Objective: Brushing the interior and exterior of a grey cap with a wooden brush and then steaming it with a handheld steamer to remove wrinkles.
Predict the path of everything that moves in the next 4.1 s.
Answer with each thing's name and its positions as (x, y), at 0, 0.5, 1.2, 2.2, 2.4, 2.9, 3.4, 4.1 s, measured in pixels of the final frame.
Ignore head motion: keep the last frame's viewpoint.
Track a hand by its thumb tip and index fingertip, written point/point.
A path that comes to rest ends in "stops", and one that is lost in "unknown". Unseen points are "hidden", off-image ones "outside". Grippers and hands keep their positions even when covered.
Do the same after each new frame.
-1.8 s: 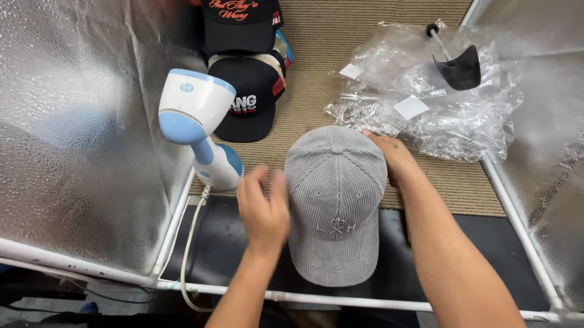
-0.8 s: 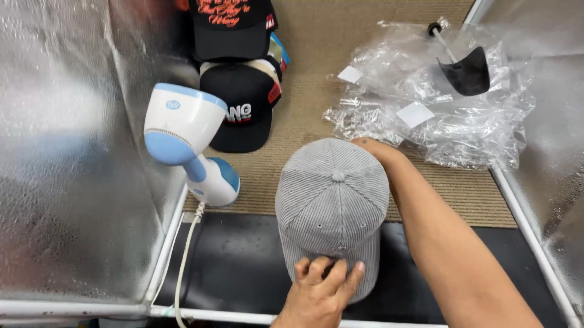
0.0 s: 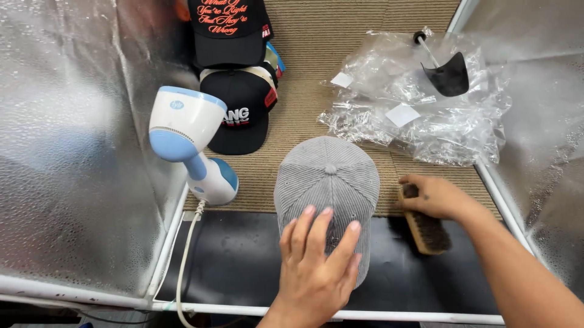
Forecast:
wooden brush: (425, 223) (393, 166) (342, 119) (341, 130) (324, 138) (358, 135) (307, 164) (336, 154)
left hand: (357, 253)/(357, 226) (364, 219)/(355, 193) (367, 213)/(351, 188) (366, 214)/(349, 190) stops
right hand: (396, 206)/(400, 182) (413, 179)/(425, 184) (348, 124)/(348, 114) (344, 127)/(343, 123) (339, 149)/(335, 133) (361, 127)/(361, 130) (326, 174)/(311, 156) (347, 167)/(342, 151)

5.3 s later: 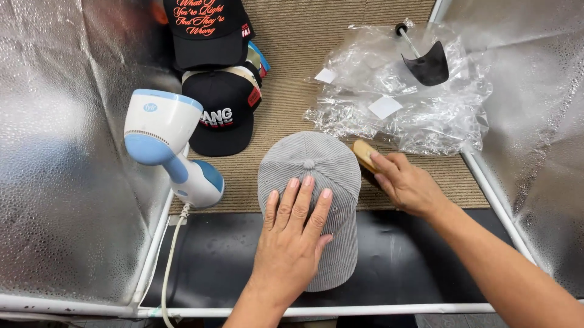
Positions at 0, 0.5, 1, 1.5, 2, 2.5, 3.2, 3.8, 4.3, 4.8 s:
wooden brush: (372, 161) (388, 159) (371, 170) (339, 167) (354, 144) (363, 161) (327, 156) (327, 148) (267, 136) (277, 124)
left hand: (330, 236)/(330, 192) (327, 236)/(329, 192) (341, 220)/(327, 193) (337, 223)/(323, 194) (341, 220)/(326, 194) (341, 220)/(326, 194) (342, 222)/(326, 194) (319, 173)/(318, 142) (269, 137)/(265, 141) (293, 157)/(286, 138)
right hand: (379, 178)/(374, 153) (393, 168)/(396, 154) (378, 173)/(377, 160) (350, 194)/(354, 169) (365, 147)/(360, 139) (372, 165)/(367, 154) (340, 177)/(340, 153) (332, 166)/(344, 128) (291, 227)/(294, 202) (322, 171)/(324, 166)

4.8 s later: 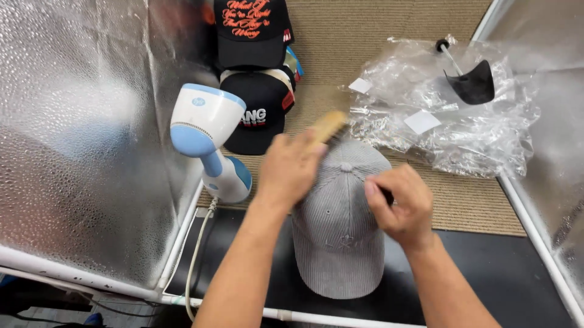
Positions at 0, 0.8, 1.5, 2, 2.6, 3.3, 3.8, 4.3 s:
wooden brush: (321, 135) (278, 197) (276, 205) (293, 178) (313, 176) (285, 177) (350, 168) (321, 155)
left hand: (334, 168)/(328, 149) (277, 213)/(264, 187) (278, 215)/(268, 198) (302, 202)/(293, 173) (314, 204)/(308, 176) (285, 191)/(275, 166) (339, 189)/(340, 167) (329, 169)/(318, 154)
right hand: (364, 185)/(366, 180) (382, 183)/(372, 160) stops

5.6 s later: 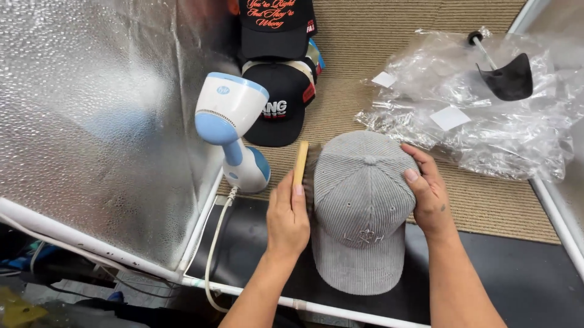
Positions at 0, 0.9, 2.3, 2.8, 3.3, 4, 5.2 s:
wooden brush: (304, 175) (331, 175) (402, 138) (401, 156) (374, 186) (436, 188) (430, 190)
left hand: (298, 187)/(294, 167) (317, 205)/(315, 177) (389, 236)/(379, 211) (329, 165)/(337, 146) (326, 167)/(334, 149) (324, 165)/(332, 150) (327, 165)/(337, 150)
right hand: (413, 170)/(407, 144) (414, 174)/(422, 146) (416, 136)/(408, 134) (401, 180)/(396, 157) (421, 201)/(425, 175) (455, 196)/(456, 183) (446, 190)/(437, 188)

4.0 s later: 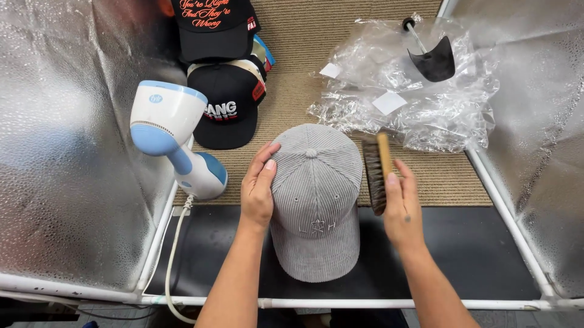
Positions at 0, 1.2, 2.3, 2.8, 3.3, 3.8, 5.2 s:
wooden brush: (379, 171) (376, 174) (348, 130) (354, 147) (372, 165) (308, 163) (364, 151)
right hand: (394, 177)/(396, 164) (388, 172)/(383, 171) (360, 126)/(356, 127) (372, 143)/(364, 138) (376, 157)/(374, 158) (322, 182)/(322, 157) (371, 147)/(370, 149)

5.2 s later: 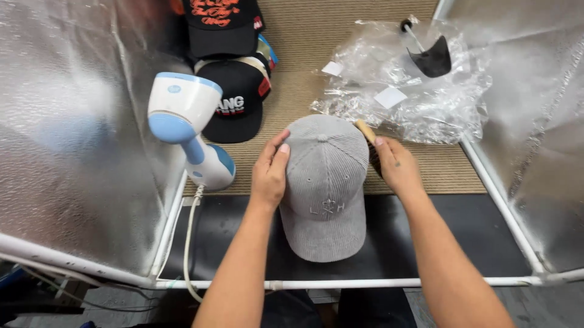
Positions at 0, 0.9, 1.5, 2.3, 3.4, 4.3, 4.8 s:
wooden brush: (370, 144) (287, 245) (317, 271) (388, 204) (368, 217) (357, 177) (318, 239)
left hand: (285, 147)/(287, 131) (311, 135)/(313, 127) stops
right hand: (377, 139)/(375, 142) (289, 262)/(293, 245) (332, 282)/(329, 259) (397, 218)/(397, 193) (379, 225)/(382, 205) (357, 205)/(379, 163) (333, 241)/(334, 224)

